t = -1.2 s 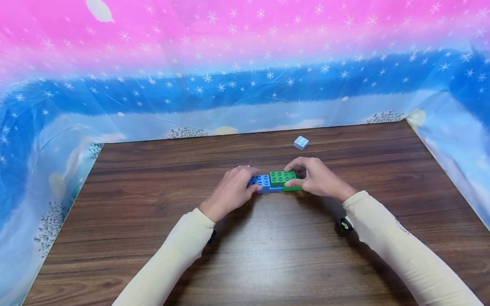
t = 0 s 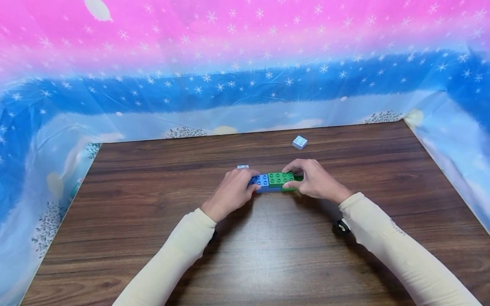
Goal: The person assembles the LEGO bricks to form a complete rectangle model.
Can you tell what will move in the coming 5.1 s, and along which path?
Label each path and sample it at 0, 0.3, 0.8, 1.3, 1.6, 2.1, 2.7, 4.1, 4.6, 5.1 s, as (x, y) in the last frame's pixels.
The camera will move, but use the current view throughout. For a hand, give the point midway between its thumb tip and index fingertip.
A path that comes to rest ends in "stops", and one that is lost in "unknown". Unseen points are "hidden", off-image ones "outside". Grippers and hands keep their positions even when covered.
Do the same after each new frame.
left hand: (257, 181) (257, 180) (257, 180) (256, 181) (258, 180) (269, 179) (268, 179) (267, 177) (259, 178) (256, 179)
right hand: (277, 179) (276, 180) (276, 180) (276, 180) (276, 180) (276, 180) (276, 180) (280, 170) (292, 158) (297, 151)

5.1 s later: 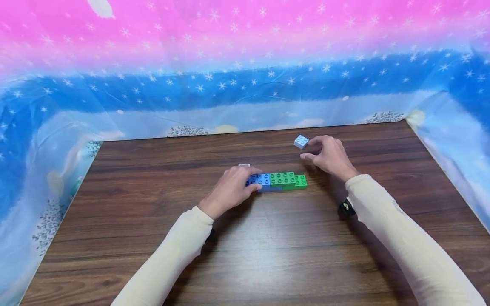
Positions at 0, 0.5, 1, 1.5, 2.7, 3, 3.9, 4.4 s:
small pale blue square LEGO brick: (301, 142) (301, 142) (301, 141) (302, 144) (305, 163) (306, 169) (302, 176) (301, 177)
right hand: (298, 150) (297, 145) (295, 143) (297, 145) (300, 164) (300, 169) (297, 175) (296, 176)

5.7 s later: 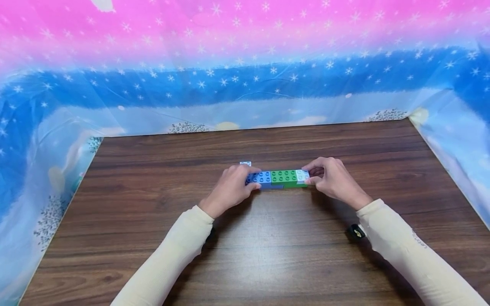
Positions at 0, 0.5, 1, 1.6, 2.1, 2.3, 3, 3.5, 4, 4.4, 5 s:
small pale blue square LEGO brick: (245, 164) (245, 164) (245, 167) (245, 166) (235, 169) (232, 170) (236, 176) (239, 178) stops
left hand: (257, 177) (243, 164) (240, 164) (241, 165) (231, 167) (229, 168) (232, 175) (234, 177) stops

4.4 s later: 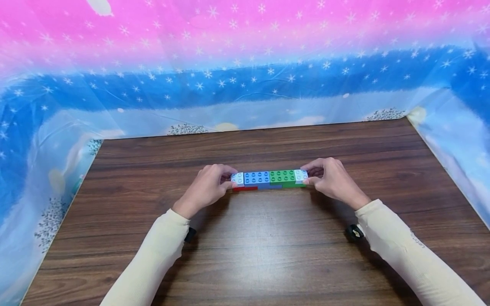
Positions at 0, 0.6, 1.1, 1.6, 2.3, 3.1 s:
long green LEGO brick: (283, 177) (283, 177) (283, 177) (282, 174) (282, 166) (281, 161)
small pale blue square LEGO brick: (301, 176) (301, 176) (301, 176) (301, 173) (300, 165) (298, 160)
small pale blue square LEGO brick: (237, 178) (238, 180) (238, 179) (238, 177) (238, 169) (239, 164)
red, blue and green LEGO assembly: (269, 181) (269, 181) (269, 181) (269, 179) (268, 172) (268, 167)
left hand: (233, 178) (234, 178) (235, 179) (234, 175) (233, 168) (233, 166)
right hand: (296, 174) (296, 175) (295, 176) (298, 172) (295, 167) (294, 161)

